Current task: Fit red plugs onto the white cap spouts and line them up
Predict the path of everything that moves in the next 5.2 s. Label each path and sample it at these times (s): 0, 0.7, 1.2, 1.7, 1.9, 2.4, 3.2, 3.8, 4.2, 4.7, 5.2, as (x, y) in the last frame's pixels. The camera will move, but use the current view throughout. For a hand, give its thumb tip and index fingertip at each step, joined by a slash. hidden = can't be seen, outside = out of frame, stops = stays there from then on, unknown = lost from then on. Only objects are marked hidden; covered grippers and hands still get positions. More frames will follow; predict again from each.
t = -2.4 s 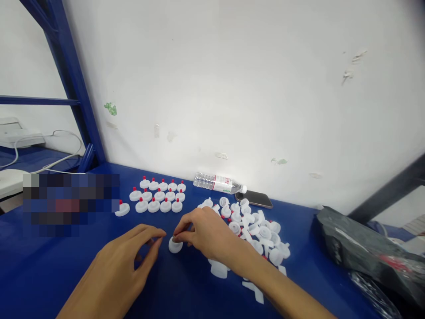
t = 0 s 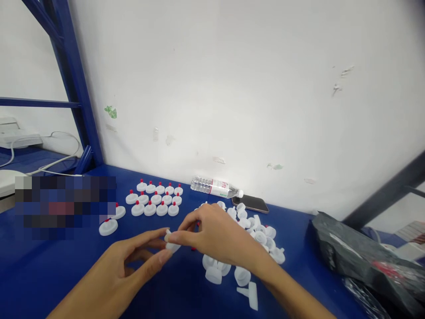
white spout cap: (173, 243) (161, 244) (163, 244) (165, 245) (167, 248) (160, 245) (161, 251) (134, 226) (133, 222) stops
white spout cap: hidden hidden hidden hidden hidden hidden hidden hidden (212, 231) (210, 234) (179, 244)
small red plug: (193, 249) (193, 248) (184, 242) (174, 235) (172, 236) (168, 238) (162, 243) (132, 219) (131, 215) stops
left hand: (171, 249)/(170, 235) (165, 247)/(166, 234) (163, 249)/(168, 235) (165, 251)/(171, 237) (169, 252)/(173, 244) (167, 244)/(167, 239) (153, 243)/(163, 231) (130, 226)/(133, 218) (129, 223)/(130, 212) (129, 223)/(128, 212) (176, 249)/(177, 237)
right hand: (168, 238)/(178, 247) (196, 249)/(195, 247) (188, 237)/(187, 243) (174, 234)/(173, 239) (173, 237)/(169, 242) (168, 246)/(157, 233) (170, 247)/(155, 221) (192, 210)/(180, 212) (210, 219)/(213, 221) (214, 226)/(217, 231) (184, 236)/(186, 247)

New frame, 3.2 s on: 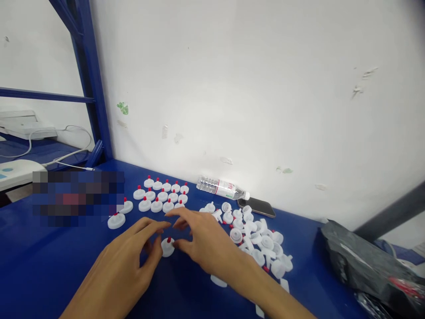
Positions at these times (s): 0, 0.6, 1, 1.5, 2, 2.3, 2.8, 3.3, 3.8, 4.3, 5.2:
white spout cap: (167, 248) (141, 222) (140, 217) stops
white spout cap: hidden hidden (219, 232) (216, 235) (187, 243) (176, 248) (172, 253) (173, 248) (174, 250) (174, 251) (160, 231)
small red plug: (169, 240) (140, 214) (139, 210) stops
small red plug: hidden (204, 235) (204, 235) (204, 235) (204, 235) (203, 235) (203, 235) (187, 235) (175, 240) (169, 233) (160, 224)
left hand: (159, 240)/(169, 229) (137, 221)/(139, 214) (136, 218)/(137, 208) (137, 218)/(136, 208) (183, 248)/(183, 236) (177, 245)/(178, 249) (173, 256)/(177, 243) (175, 248)/(180, 240) (176, 253)/(175, 252) (163, 253)/(167, 244) (155, 228)/(161, 223)
right hand: (176, 245)/(162, 218) (200, 209)/(188, 210) (217, 219)/(220, 222) (220, 227)/(223, 233) (192, 236)/(193, 247) (197, 231)/(196, 231) (205, 234)/(206, 237) (190, 233)/(187, 239) (178, 242)/(175, 244) (176, 243)/(167, 229) (193, 230)/(185, 213)

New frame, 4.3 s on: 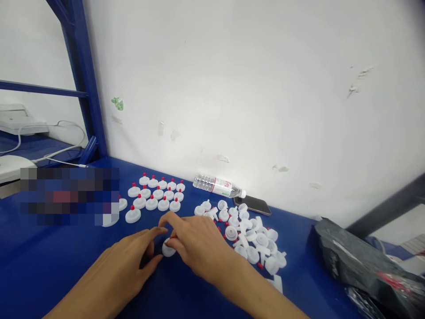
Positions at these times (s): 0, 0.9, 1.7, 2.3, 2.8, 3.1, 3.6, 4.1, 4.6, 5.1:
white spout cap: (169, 248) (154, 229) (150, 216) stops
white spout cap: hidden hidden (208, 217) (206, 211) (175, 237) (172, 236) (168, 243) stops
small red plug: (163, 231) (154, 221) (150, 208) stops
small red plug: hidden hidden hidden hidden hidden hidden hidden (185, 228) (174, 234) (172, 238)
left hand: (158, 250)/(162, 241) (149, 226)/(156, 221) (147, 224)/(148, 207) (147, 225)/(148, 208) (175, 231)/(176, 249) (176, 231)/(178, 242) (167, 249)/(172, 235) (167, 247)/(172, 234) (166, 248)/(172, 242) (169, 247)/(174, 243)
right hand: (170, 241)/(162, 226) (188, 227)/(180, 211) (208, 211)/(210, 212) (208, 205)/(208, 207) (173, 229)/(172, 222) (175, 238)/(173, 230) (202, 223)/(201, 223) (189, 229)/(187, 233) (174, 236)/(174, 237) (171, 240)/(172, 242)

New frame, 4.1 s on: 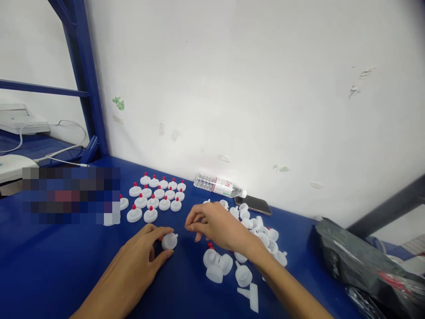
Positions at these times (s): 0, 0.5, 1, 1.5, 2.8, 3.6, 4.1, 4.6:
white spout cap: (169, 241) (170, 241) (170, 243) (169, 242) (163, 214) stops
white spout cap: hidden hidden hidden hidden (205, 207) (206, 205) (178, 246) (178, 245)
small red plug: (186, 228) (176, 233) (174, 238) hidden (164, 207) stops
left hand: (168, 247)/(174, 234) (168, 248)/(173, 241) (171, 246)/(175, 242) (170, 246)/(174, 241) (171, 245)/(180, 252) (171, 242)/(180, 233) (176, 248)/(180, 244) (175, 248)/(180, 244)
right hand: (191, 229)/(188, 232) (175, 235)/(176, 236) (173, 239)/(174, 241) (167, 239)/(175, 241) (183, 222)/(169, 212) (209, 200)/(204, 203) (197, 226)/(196, 227) (210, 227)/(210, 228)

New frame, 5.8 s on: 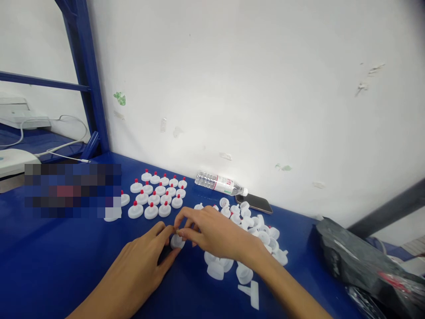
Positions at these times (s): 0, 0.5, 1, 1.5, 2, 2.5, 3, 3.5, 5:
white spout cap: (177, 241) (176, 238) (183, 216) (177, 212) stops
white spout cap: (215, 271) (215, 271) (215, 271) (215, 271) (215, 270) (186, 250) (186, 245) (185, 246) (173, 243)
small red plug: (183, 222) (183, 215) (183, 209) (178, 205) stops
small red plug: (211, 242) (211, 242) (211, 242) (211, 242) (211, 242) (212, 243) (213, 243) (199, 230) hidden
left hand: (175, 243)/(171, 249) (174, 242)/(173, 245) (178, 245)/(181, 233) (171, 240)/(179, 234) (173, 241)/(179, 231) (178, 245)/(184, 232) (182, 250)/(189, 236) (179, 248)/(187, 240) (173, 230)/(172, 227)
right hand: (182, 233)/(175, 233) (176, 229)/(178, 227) (183, 207)/(185, 212) (176, 202)/(177, 199) (214, 252)/(223, 249) (190, 240)/(196, 244) (219, 244)/(220, 244) (209, 229)/(204, 236) (182, 233)/(169, 196)

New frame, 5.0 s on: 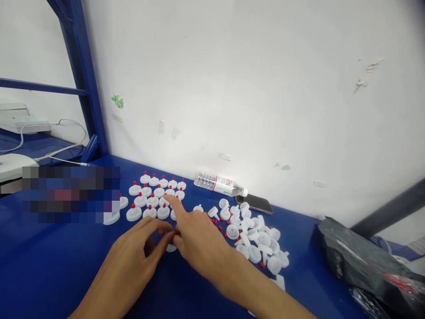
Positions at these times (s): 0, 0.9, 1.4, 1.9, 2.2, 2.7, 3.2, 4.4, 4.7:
white spout cap: (171, 245) hidden hidden (100, 234) stops
white spout cap: (198, 209) (198, 209) (198, 212) (176, 242) (174, 242) stops
small red plug: (195, 226) (195, 226) (195, 226) (195, 226) (194, 226) (195, 224) (179, 232) (176, 239) (175, 236)
right hand: (180, 235)/(167, 198) (212, 194)/(207, 195) (199, 207)/(196, 208) (174, 239)/(178, 233) (198, 226)/(196, 224) (201, 223)/(196, 228) (184, 232)/(175, 237) (170, 235)/(175, 241) (168, 238)/(182, 240)

